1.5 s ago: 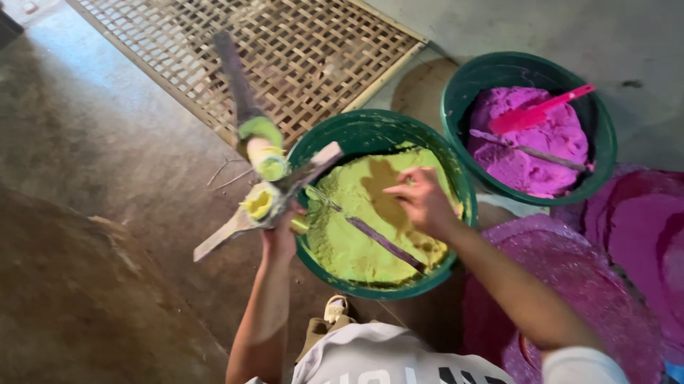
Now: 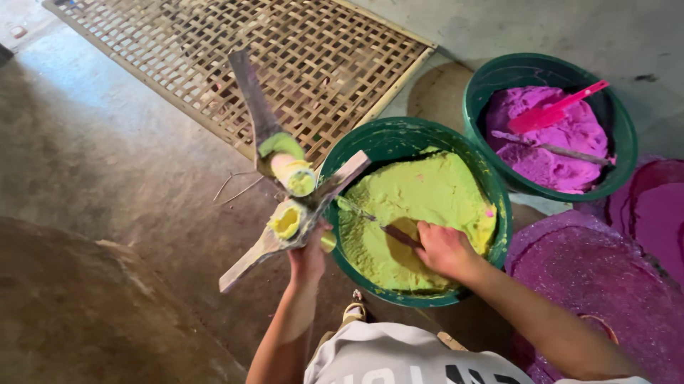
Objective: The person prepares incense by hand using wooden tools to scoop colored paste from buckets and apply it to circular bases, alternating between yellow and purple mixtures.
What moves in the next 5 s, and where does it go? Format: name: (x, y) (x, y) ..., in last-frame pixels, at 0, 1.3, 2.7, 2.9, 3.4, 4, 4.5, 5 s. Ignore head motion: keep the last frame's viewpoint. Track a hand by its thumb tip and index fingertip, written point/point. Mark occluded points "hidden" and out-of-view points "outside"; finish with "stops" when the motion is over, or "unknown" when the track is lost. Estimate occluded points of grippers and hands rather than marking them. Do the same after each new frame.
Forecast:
wooden press handle with brass cylinder: (289, 223) (274, 236) (271, 235) (275, 233) (288, 219) (299, 222) (306, 219) (307, 207)
wooden press handle with white plunger: (280, 156) (261, 167) (257, 167) (264, 163) (282, 152) (290, 158) (294, 158) (294, 144)
wooden spatula stick with yellow paste: (393, 231) (399, 226) (411, 207) (410, 210) (414, 196) (406, 202) (404, 181) (400, 237)
left hand: (319, 228)/(306, 210) (310, 234)/(307, 231) (307, 232)/(291, 214) (311, 231)/(281, 202) (322, 220)/(309, 200) (329, 218)/(295, 196) (333, 213)/(300, 193) (331, 203)/(301, 183)
right hand: (418, 248)/(422, 231) (434, 247)/(438, 240) (467, 223)/(453, 205) (467, 219)/(457, 207) (528, 208)/(529, 203) (453, 211)/(449, 196) (428, 188)/(420, 183) (426, 246)/(394, 235)

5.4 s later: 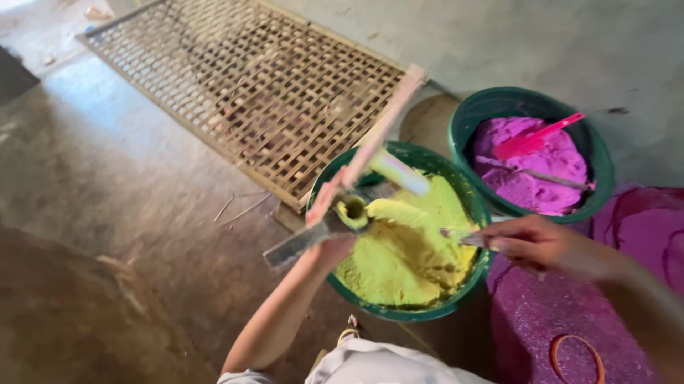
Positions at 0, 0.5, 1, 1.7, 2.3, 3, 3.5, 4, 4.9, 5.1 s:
wooden press handle with brass cylinder: (352, 211) (362, 210) (318, 200) (367, 210) (373, 213) (360, 173) (362, 166) (367, 225) (349, 180) (345, 159)
wooden press handle with white plunger: (369, 153) (381, 162) (319, 149) (401, 161) (404, 174) (378, 120) (378, 117) (406, 194) (377, 125) (359, 107)
wooden spatula stick with yellow paste: (476, 238) (471, 224) (404, 218) (461, 226) (517, 233) (413, 227) (417, 222) (447, 233) (413, 198) (399, 237)
left hand: (370, 207)/(352, 181) (364, 211)/(354, 179) (316, 188)/(312, 165) (382, 215)/(376, 169) (377, 224)/(379, 184) (366, 168)/(359, 144) (364, 171)/(353, 131) (367, 200)/(373, 182) (359, 167)/(352, 146) (358, 163)/(346, 140)
right hand: (495, 249)/(477, 241) (448, 241)/(431, 218) (393, 226)/(386, 224) (477, 235)/(463, 222) (501, 245)/(475, 220) (427, 246)/(418, 218) (429, 236)/(423, 215) (419, 234)/(415, 220) (424, 220)/(415, 188) (413, 241)/(409, 222)

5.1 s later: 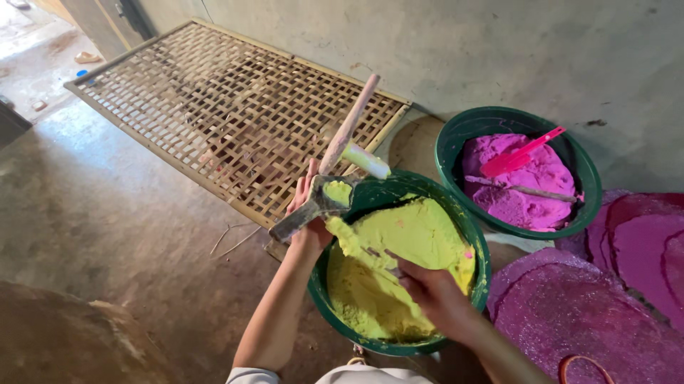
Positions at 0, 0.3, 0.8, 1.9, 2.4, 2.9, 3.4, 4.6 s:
wooden press handle with brass cylinder: (331, 196) (341, 197) (453, 263) outside outside outside outside (625, 351)
wooden press handle with white plunger: (341, 144) (357, 143) (547, 212) outside outside outside outside (663, 355)
wooden spatula stick with yellow paste: (393, 269) (391, 246) (376, 235) stops
orange ring: (586, 374) (586, 374) (586, 374) (586, 374) (586, 374) (588, 380) (619, 369) (619, 369)
left hand: (344, 199)/(330, 177) (347, 182)/(316, 152) (451, 286)/(467, 261) (681, 356)/outside (559, 368)/(557, 326) (592, 372)/(587, 356) (627, 320)/(669, 299) (556, 264)/(568, 274)
right hand: (407, 274)/(400, 254) (400, 259)/(396, 239) (577, 235)/(528, 171) outside outside outside outside outside

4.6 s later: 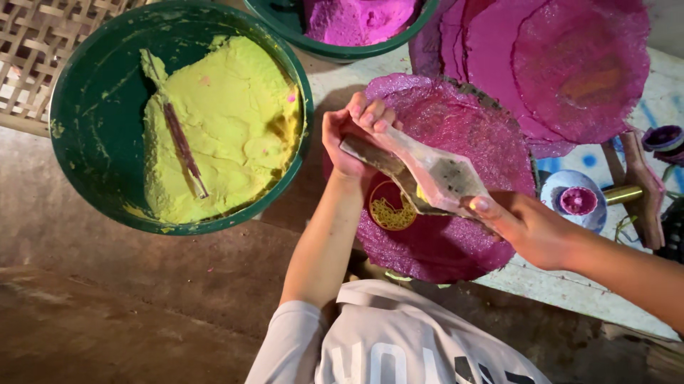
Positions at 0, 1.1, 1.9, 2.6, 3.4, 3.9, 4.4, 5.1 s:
wooden press handle with brass cylinder: (411, 187) (557, 178) (471, 170) (393, 157) (406, 164) (546, 153) (572, 169) (585, 173)
wooden press handle with white plunger: (444, 179) (618, 192) (517, 166) (409, 137) (428, 144) (586, 164) (609, 184) (618, 192)
orange ring: (393, 205) (401, 214) (387, 161) (387, 161) (387, 161) (387, 160) (384, 160) (381, 160)
left hand: (339, 113)/(353, 121) (401, 246)/(407, 177) (406, 141)/(400, 90) (311, 90)/(324, 90) (327, 82)/(358, 87) (408, 187)/(386, 126) (422, 159)/(410, 148) (409, 147)/(405, 148)
right hand: (475, 201)/(460, 213) (653, 236)/(543, 228) (554, 199)/(490, 210) (445, 145)/(456, 188) (469, 158)/(476, 192) (608, 186)/(537, 198) (633, 217)/(547, 211) (636, 226)/(553, 211)

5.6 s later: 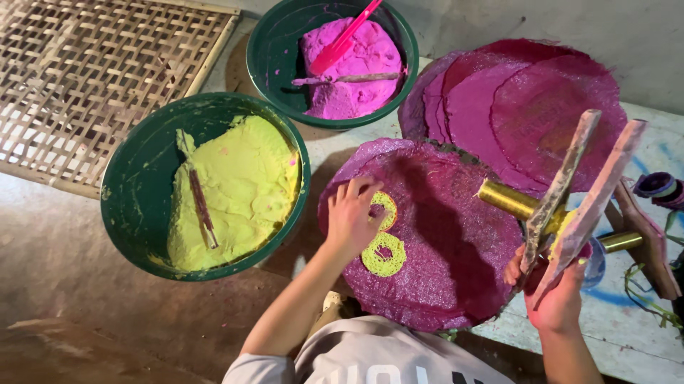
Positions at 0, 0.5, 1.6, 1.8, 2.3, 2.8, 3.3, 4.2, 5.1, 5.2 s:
wooden press handle with brass cylinder: (543, 215) (545, 210) (161, 309) (66, 296) (41, 245) (41, 245) (0, 217) (57, 204) (71, 169) (76, 169)
wooden press handle with white plunger: (575, 233) (575, 226) (294, 309) (135, 239) (7, 194) (11, 196) outside (58, 148) (39, 102) (51, 111)
wooden spatula stick with yellow paste: (197, 190) (197, 190) (197, 190) (197, 190) (194, 187) (189, 177) (150, 215) (150, 200) (170, 175) (166, 191)
orange ring: (372, 205) (400, 174) (392, 178) stops
left hand: (388, 212)/(379, 187) (419, 199)/(399, 144) (176, 330)/(195, 303) (61, 318)/(111, 286) (65, 223)/(25, 215) (21, 225)/(24, 205) outside (74, 195)/(48, 166) (91, 169)/(51, 140) (96, 170)/(54, 137)
right hand: (592, 263)/(524, 253) (579, 254)/(518, 249) (319, 260)/(311, 243) (147, 190)/(122, 185) (186, 204)/(177, 176) (161, 193)/(166, 193) (108, 226)/(107, 219) (71, 210)/(69, 202) (135, 194)/(123, 170) (127, 206)/(117, 185)

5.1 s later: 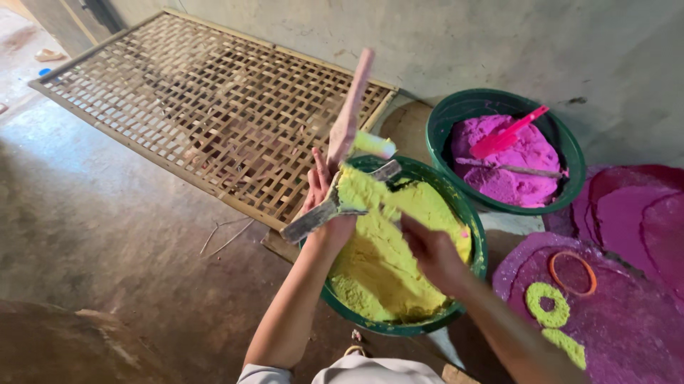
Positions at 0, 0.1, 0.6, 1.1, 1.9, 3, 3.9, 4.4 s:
wooden press handle with brass cylinder: (342, 197) (340, 197) (354, 230) (356, 226) (324, 202) (428, 228) (681, 368) outside
wooden press handle with white plunger: (346, 137) (345, 144) (384, 190) (388, 184) (339, 154) (520, 182) outside outside
wooden spatula stick with yellow paste: (404, 222) (399, 236) (434, 229) (445, 227) (457, 227) (369, 234) stops
left hand: (354, 201)/(341, 169) (353, 202)/(339, 166) (373, 243)/(367, 201) (379, 237)/(369, 196) (345, 210)/(332, 180) (431, 253)/(445, 232) outside (541, 254)/(528, 239)
right hand: (409, 237)/(402, 213) (404, 247)/(397, 225) (402, 243)/(401, 235) (399, 241)/(399, 237) (445, 246)/(433, 225) (521, 210)/(496, 169) outside outside

